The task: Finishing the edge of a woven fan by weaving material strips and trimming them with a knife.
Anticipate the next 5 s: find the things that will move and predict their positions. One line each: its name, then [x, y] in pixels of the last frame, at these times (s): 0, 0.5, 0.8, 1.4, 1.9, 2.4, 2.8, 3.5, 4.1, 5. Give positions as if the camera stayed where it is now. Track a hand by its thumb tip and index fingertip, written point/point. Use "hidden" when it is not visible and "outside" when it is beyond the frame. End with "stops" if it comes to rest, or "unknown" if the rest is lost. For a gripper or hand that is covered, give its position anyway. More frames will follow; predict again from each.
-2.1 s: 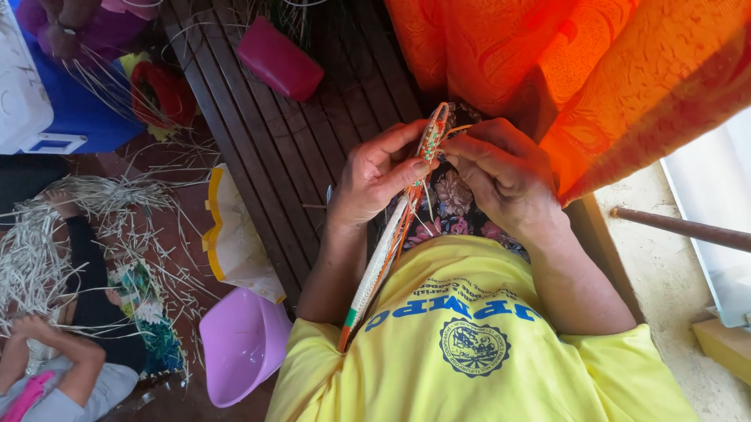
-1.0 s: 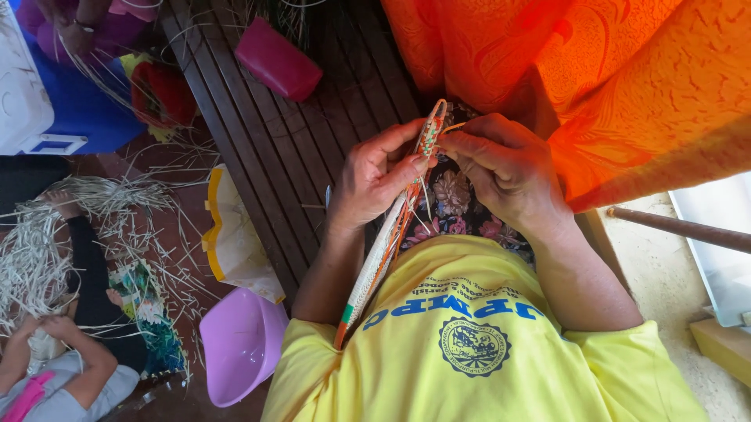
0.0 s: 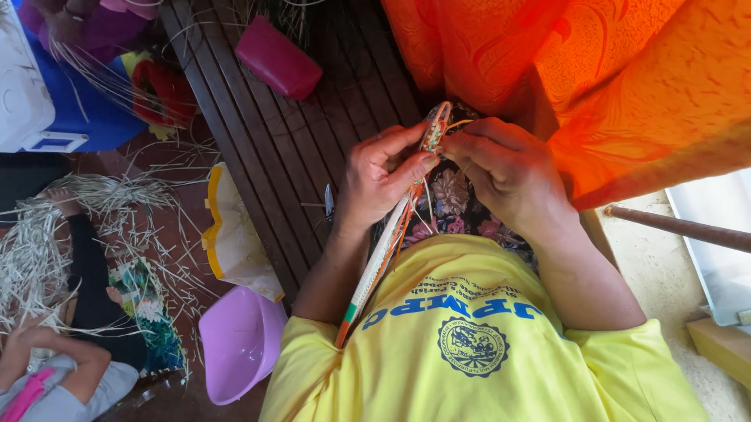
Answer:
left hand: [436, 160]/[428, 128] [443, 155]/[437, 123] [415, 152]/[410, 135] [406, 144]/[407, 138] [413, 173]/[410, 161] [418, 153]/[444, 157] [423, 147]/[435, 145] [428, 158]/[426, 144] [438, 167]/[429, 164] [443, 162]/[443, 153]
right hand: [447, 145]/[444, 141] [445, 143]/[445, 136] [445, 141]/[444, 138] [450, 142]/[446, 139] [452, 146]/[447, 143] [452, 143]/[444, 139] [453, 144]/[447, 139] [446, 148]/[443, 145] [437, 157]/[430, 149] [450, 157]/[449, 155]

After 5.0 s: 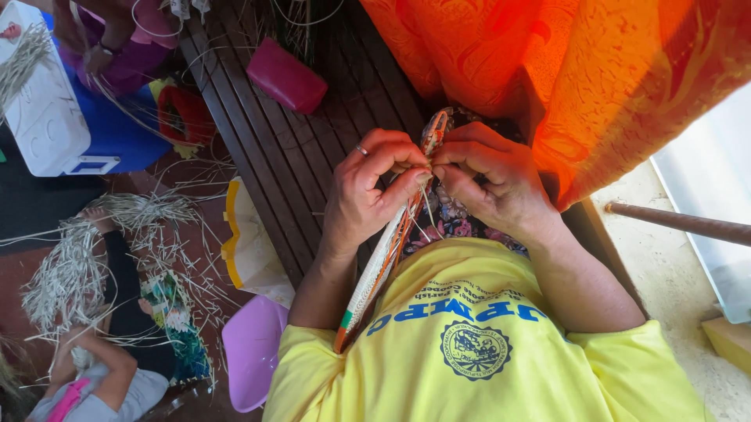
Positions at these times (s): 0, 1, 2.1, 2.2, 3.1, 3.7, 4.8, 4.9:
round red and white woven fan: [390, 240] [395, 238] [397, 234] [399, 233] [397, 236] [368, 226] [267, 155] [280, 147]
left hand: [427, 169]/[426, 160] [411, 156]/[407, 158] [430, 146]/[429, 144] [435, 147]/[433, 143] [431, 168]/[434, 132] [382, 141]/[382, 120] [227, 233]/[222, 231] [251, 223]/[239, 223]
right hand: [433, 164]/[432, 162] [437, 165]/[443, 158] [435, 167]/[446, 148] [441, 162]/[446, 152] [447, 152]/[456, 154] [443, 177]/[442, 179] [425, 375]/[465, 347] [408, 374]/[445, 350]

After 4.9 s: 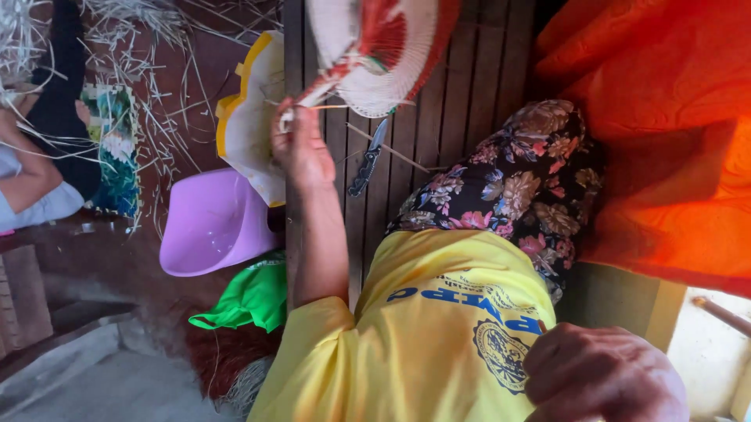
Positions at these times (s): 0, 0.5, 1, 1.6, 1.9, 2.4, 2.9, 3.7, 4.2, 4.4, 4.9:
round red and white woven fan: [378, 41] [455, 69] [301, 155] [473, 152] [502, 155] [534, 196] [551, 201] [582, 206] [571, 193] [556, 186] [572, 182]
small thin wooden pick: hidden [541, 358] [547, 289] [552, 228] [554, 203] [585, 210] [572, 191] [552, 163] [575, 192] [600, 205] [531, 193]
left hand: [300, 111]/[287, 104] [362, 140]/[351, 124] [288, 127]/[259, 81] [327, 82]/[329, 34] [392, 79]/[376, 36] [481, 90]/[436, 83] [499, 157]/[514, 145] [534, 149]/[532, 146] [517, 152]/[526, 147] [503, 152]/[501, 148] [495, 146]/[493, 144]
right hand: outside/[602, 410] outside [496, 256]/[497, 250] [514, 213]/[513, 208] [534, 195]/[532, 192] [567, 197]/[576, 176] [584, 187]/[584, 167] [542, 156]/[548, 138] [575, 175]/[571, 169] [579, 182]/[579, 182] [588, 196]/[584, 190]

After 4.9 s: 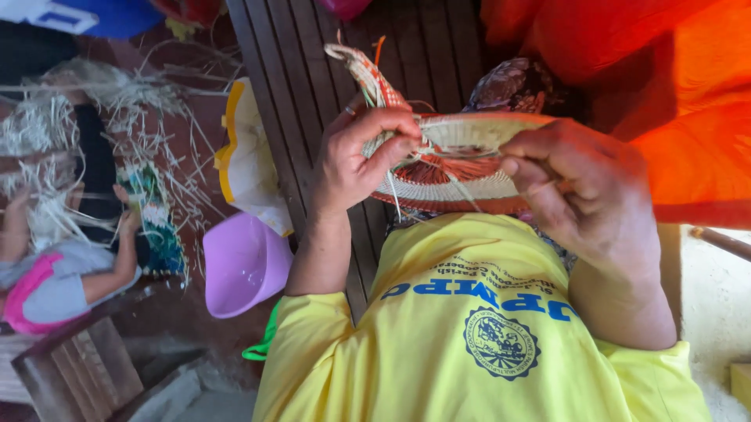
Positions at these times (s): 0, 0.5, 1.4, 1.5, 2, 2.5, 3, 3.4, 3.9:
round red and white woven fan: [460, 162] [318, 97] [329, 109] [329, 109] [329, 109] [329, 109] [350, 126] [336, 130] [286, 162]
folding knife with black handle: hidden [321, 188] [321, 188] [321, 188] [339, 219] [337, 176] [375, 162] [359, 169] [342, 181]
small thin wooden pick: [478, 168] [451, 166] hidden hidden hidden hidden hidden hidden hidden
left hand: [413, 136]/[415, 134] [275, 117]/[265, 113] [369, 195]/[351, 185] [372, 215]/[361, 211] [384, 228]/[382, 226] [420, 221]/[429, 215] [341, 189]/[362, 190] [309, 182]/[321, 181] [245, 180]/[247, 171]
right hand: [508, 164]/[507, 158] [439, 171]/[439, 171] [443, 174]/[431, 170] [451, 174]/[436, 170] [433, 178]/[424, 173] [410, 175]/[405, 162] [447, 150]/[441, 134] [439, 160]/[432, 146] [415, 159]/[412, 149]

